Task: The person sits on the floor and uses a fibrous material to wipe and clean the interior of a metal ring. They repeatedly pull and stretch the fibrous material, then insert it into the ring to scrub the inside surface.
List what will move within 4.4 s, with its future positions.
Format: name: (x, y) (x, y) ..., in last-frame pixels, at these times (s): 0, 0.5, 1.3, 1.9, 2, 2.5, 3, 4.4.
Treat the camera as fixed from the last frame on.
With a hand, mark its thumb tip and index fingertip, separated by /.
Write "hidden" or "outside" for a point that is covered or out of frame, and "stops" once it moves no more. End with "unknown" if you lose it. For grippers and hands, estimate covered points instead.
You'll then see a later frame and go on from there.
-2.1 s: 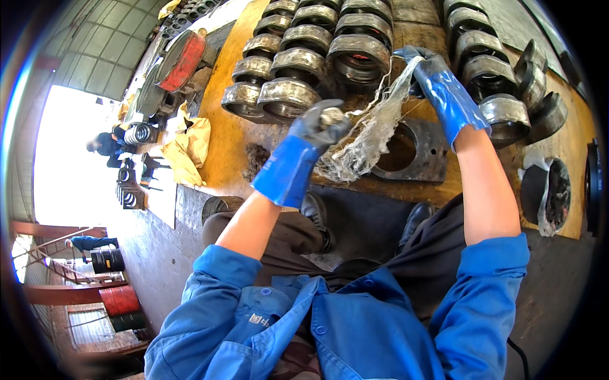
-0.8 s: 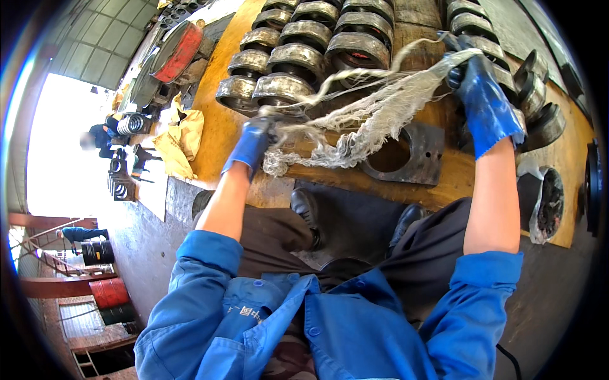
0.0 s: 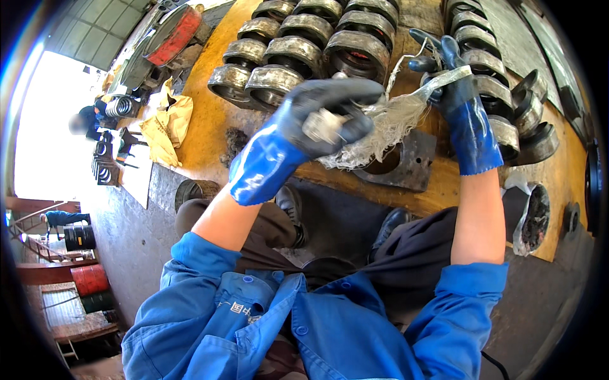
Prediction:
white fibrous cotton waste bundle: (388, 123) (396, 123) (373, 140) (364, 147) (372, 144) (358, 143) (353, 154) (325, 163)
left hand: (367, 123)/(372, 84) (396, 150)/(384, 84) (247, 99)/(246, 96) (360, 128)/(361, 93) (369, 139)/(369, 94) (338, 136)/(340, 130) (325, 158)/(330, 151) (258, 122)/(255, 122)
right hand: (445, 49)/(423, 48) (437, 53)/(416, 54) (425, 56)/(406, 58) (402, 54)/(386, 58) (403, 57)/(387, 61) (407, 57)/(398, 66) (401, 69)/(392, 82) (412, 60)/(392, 55)

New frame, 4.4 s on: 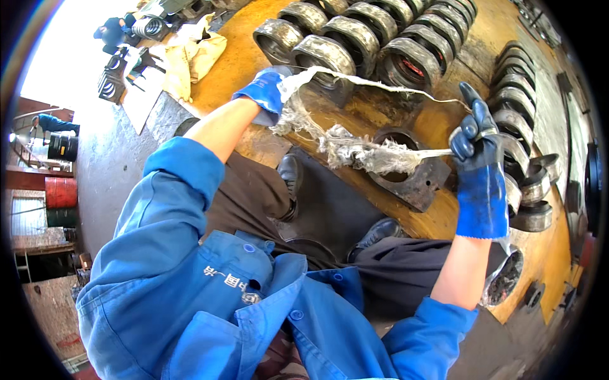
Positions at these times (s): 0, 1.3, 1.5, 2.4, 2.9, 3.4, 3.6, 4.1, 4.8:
white fibrous cotton waste bundle: (357, 152) (356, 144) (369, 155) (348, 150) (385, 145) (367, 140) (350, 134) (353, 132) (364, 127)
left hand: (301, 86)/(295, 85) (316, 106)/(315, 102) (358, 143)/(375, 117) (295, 111)/(295, 101) (367, 167)/(370, 145) (354, 120)/(352, 116) (327, 112)/(325, 105) (348, 107)/(349, 87) (348, 119)/(355, 107)
right hand: (479, 103)/(461, 87) (408, 138)/(401, 147) (415, 125)/(404, 134) (407, 143)/(396, 154) (426, 105)/(413, 111) (417, 116)/(404, 122) (400, 129)/(389, 137) (424, 112)/(409, 116) (414, 124)/(405, 127)

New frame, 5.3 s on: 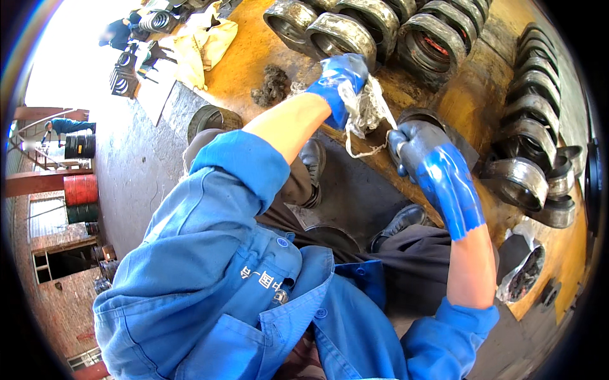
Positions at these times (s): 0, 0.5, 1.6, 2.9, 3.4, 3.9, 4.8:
white fibrous cotton waste bundle: (366, 106) (330, 82) (340, 112) (309, 82) (276, 69) (295, 46) (308, 83)
left hand: (355, 75)/(349, 71) (294, 78)/(286, 68) (398, 144)/(402, 108) (301, 33)/(298, 40) (229, 66)/(226, 58) (225, 13)/outside (295, 58)/(290, 56)
right hand: (396, 140)/(398, 155) (445, 139)/(436, 163) (441, 107)/(426, 117) (397, 162)/(390, 181) (469, 124)/(461, 134) (502, 100)/(498, 92) (397, 141)/(376, 134)

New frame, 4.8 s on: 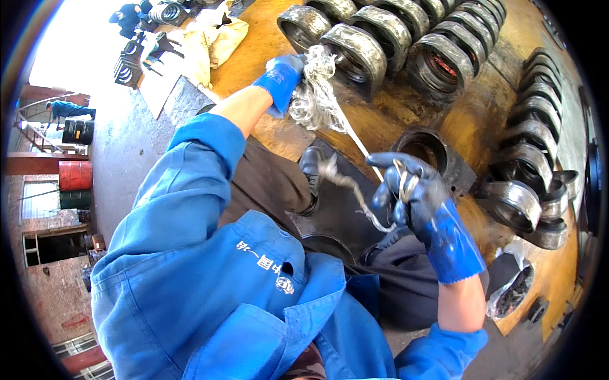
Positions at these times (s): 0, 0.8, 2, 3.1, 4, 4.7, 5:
white fibrous cotton waste bundle: (319, 95) (314, 75) (355, 107) (401, 126) (388, 128) (362, 96) (359, 114)
left hand: (305, 68)/(300, 65) (271, 60)/(273, 52) (288, 47)/(289, 48) (401, 130)/(411, 137) (372, 128)/(372, 142) (361, 82)/(368, 79) (340, 90)/(340, 86)
right hand: (404, 164)/(385, 155) (460, 181)/(467, 151) (483, 89)/(478, 73) (474, 99)/(469, 85) (484, 102)/(480, 90) (406, 132)/(400, 117) (391, 161)/(383, 153)

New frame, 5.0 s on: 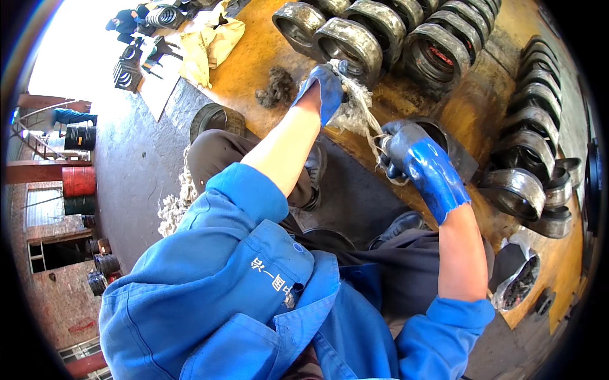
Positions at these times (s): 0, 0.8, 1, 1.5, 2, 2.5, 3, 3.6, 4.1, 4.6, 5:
white fibrous cotton waste bundle: (356, 104) (372, 134) (398, 135) (369, 131) (388, 141) (359, 109) (365, 98) (329, 91) (323, 110) (432, 108) (434, 135)
left hand: (337, 83)/(337, 79) (338, 79)/(340, 66) (385, 136)/(395, 104) (344, 103)/(355, 94) (379, 158)/(381, 132) (345, 79)/(344, 74) (345, 63)/(343, 61) (297, 61)/(295, 53) (254, 64)/(250, 56) (324, 115)/(337, 98) (376, 147)/(388, 111)
right hand: (390, 149)/(382, 142) (448, 150)/(439, 150) (443, 140)/(434, 140) (439, 179)/(429, 168) (416, 146)/(406, 145) (383, 156)/(378, 159) (395, 156)/(391, 158) (424, 186)/(414, 185) (485, 210)/(482, 205) (514, 139)/(508, 130) (526, 142)/(521, 126)

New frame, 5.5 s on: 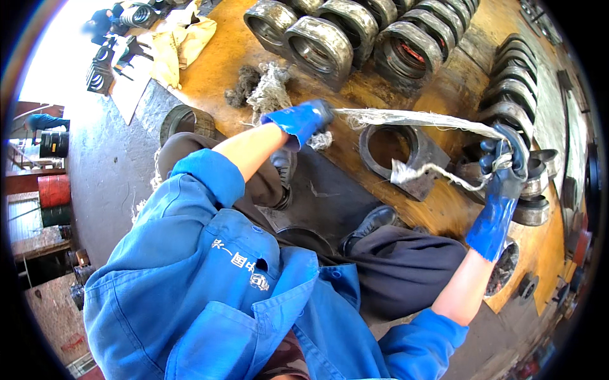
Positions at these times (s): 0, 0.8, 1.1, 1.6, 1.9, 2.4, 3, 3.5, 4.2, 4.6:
white fibrous cotton waste bundle: (404, 118) (357, 101) (408, 111) (413, 114) (404, 111) (406, 117) (393, 104) (389, 111) (374, 107) (370, 106)
left hand: (332, 118)/(330, 120) (269, 25)/(285, 20) (293, 108)/(302, 92) (373, 156)/(368, 147) (408, 135)/(415, 126) (375, 94)/(388, 105) (384, 132)/(380, 113) (390, 132)/(396, 138) (281, 28)/(303, 22) (290, 50)/(306, 48)
right hand: (502, 140)/(499, 129) (464, 149)/(460, 145) (477, 144)/(473, 135) (469, 133)/(466, 123) (460, 135)/(457, 125) (452, 139)/(448, 120) (453, 139)/(444, 111) (440, 138)/(434, 116) (445, 155)/(439, 139) (466, 130)/(468, 106)

